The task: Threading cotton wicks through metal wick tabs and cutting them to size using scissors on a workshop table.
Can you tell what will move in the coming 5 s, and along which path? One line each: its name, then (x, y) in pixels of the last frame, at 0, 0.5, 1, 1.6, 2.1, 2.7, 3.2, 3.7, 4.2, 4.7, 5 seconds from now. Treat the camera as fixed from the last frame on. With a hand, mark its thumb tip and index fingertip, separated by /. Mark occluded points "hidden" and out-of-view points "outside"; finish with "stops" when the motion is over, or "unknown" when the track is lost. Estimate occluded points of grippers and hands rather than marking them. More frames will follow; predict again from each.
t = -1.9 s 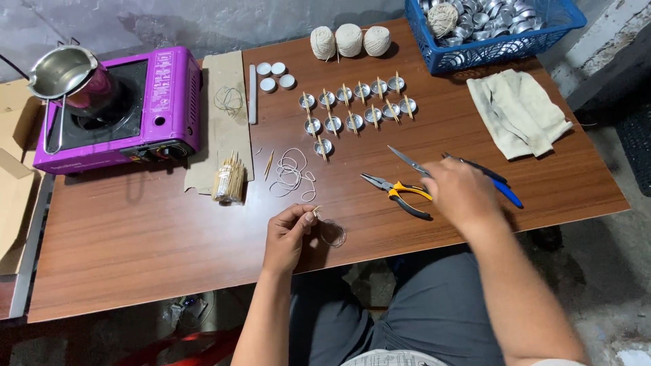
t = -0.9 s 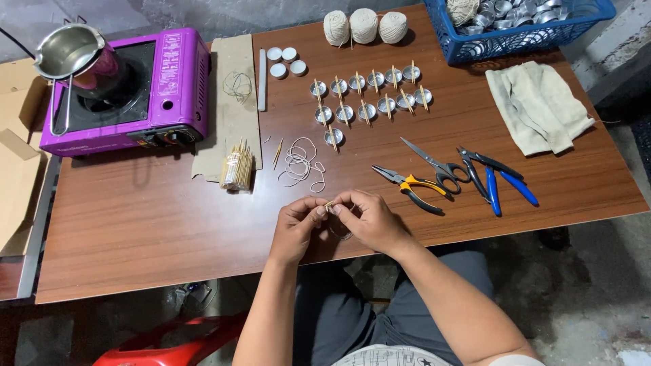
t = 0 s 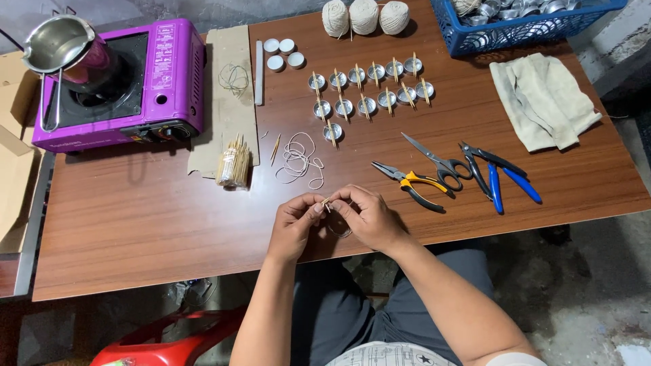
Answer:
left hand: (323, 204)/(327, 203) (321, 201)/(325, 200) (323, 202)/(326, 201) (323, 204)/(327, 203) (329, 207)/(333, 207) (324, 208)/(328, 211) (332, 214)/(335, 216) (326, 205)/(330, 206) stops

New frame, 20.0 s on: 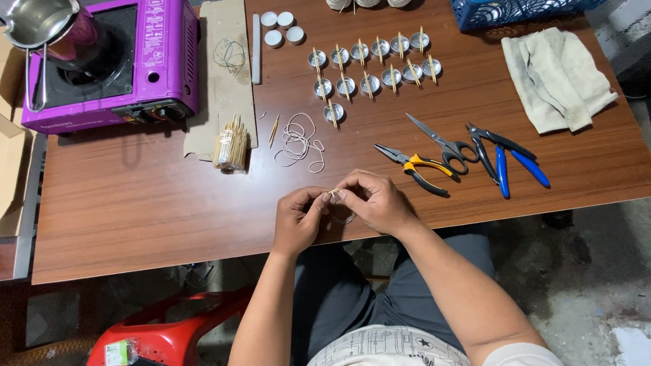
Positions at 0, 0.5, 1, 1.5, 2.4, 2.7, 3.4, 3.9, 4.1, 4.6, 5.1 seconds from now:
toothpick pair with short cotton wick: (333, 192) (326, 187) (330, 188) (330, 190) (312, 187) (311, 192) (309, 199) stops
left hand: (328, 194)/(333, 195) (319, 189)/(326, 191) (328, 194)/(332, 191) (329, 194)/(332, 194) (309, 188)/(318, 193) (311, 197)/(318, 196) (329, 196)/(333, 192) (326, 192)/(325, 190) (336, 192)/(334, 194) stops

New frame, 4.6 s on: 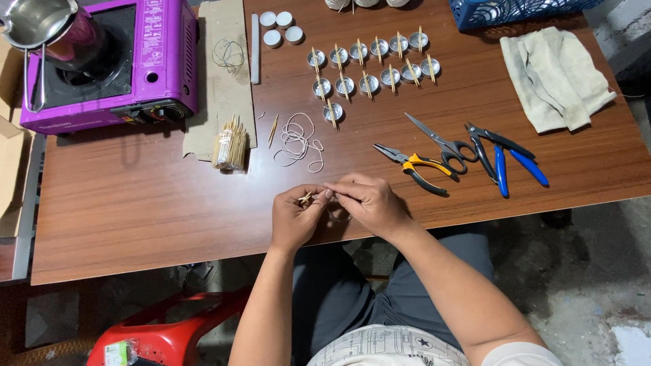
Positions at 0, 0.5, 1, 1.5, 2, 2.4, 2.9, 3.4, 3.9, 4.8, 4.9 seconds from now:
toothpick pair with short cotton wick: (306, 197) (308, 197) (309, 200) (314, 203) (316, 199) (325, 202) (317, 193) (326, 190) (315, 189) (332, 188) (333, 188)
left hand: (336, 192)/(336, 192) (338, 193)/(336, 195) (331, 202)/(330, 204) (337, 212)/(335, 214) (324, 210)/(322, 211) (318, 203)/(325, 215) (313, 194)/(324, 203) (325, 194)/(336, 198) (312, 192)/(326, 197) (331, 197)/(342, 197) (333, 196)/(345, 194)
right hand: (337, 191)/(325, 187) (336, 192)/(329, 193) (335, 200)/(336, 202) (338, 201)/(342, 204) (346, 191)/(341, 192) (342, 192)/(337, 194) (353, 182)/(348, 185) (348, 184)/(343, 186) (354, 179)/(353, 179) (335, 194)/(327, 191) (336, 192)/(331, 190)

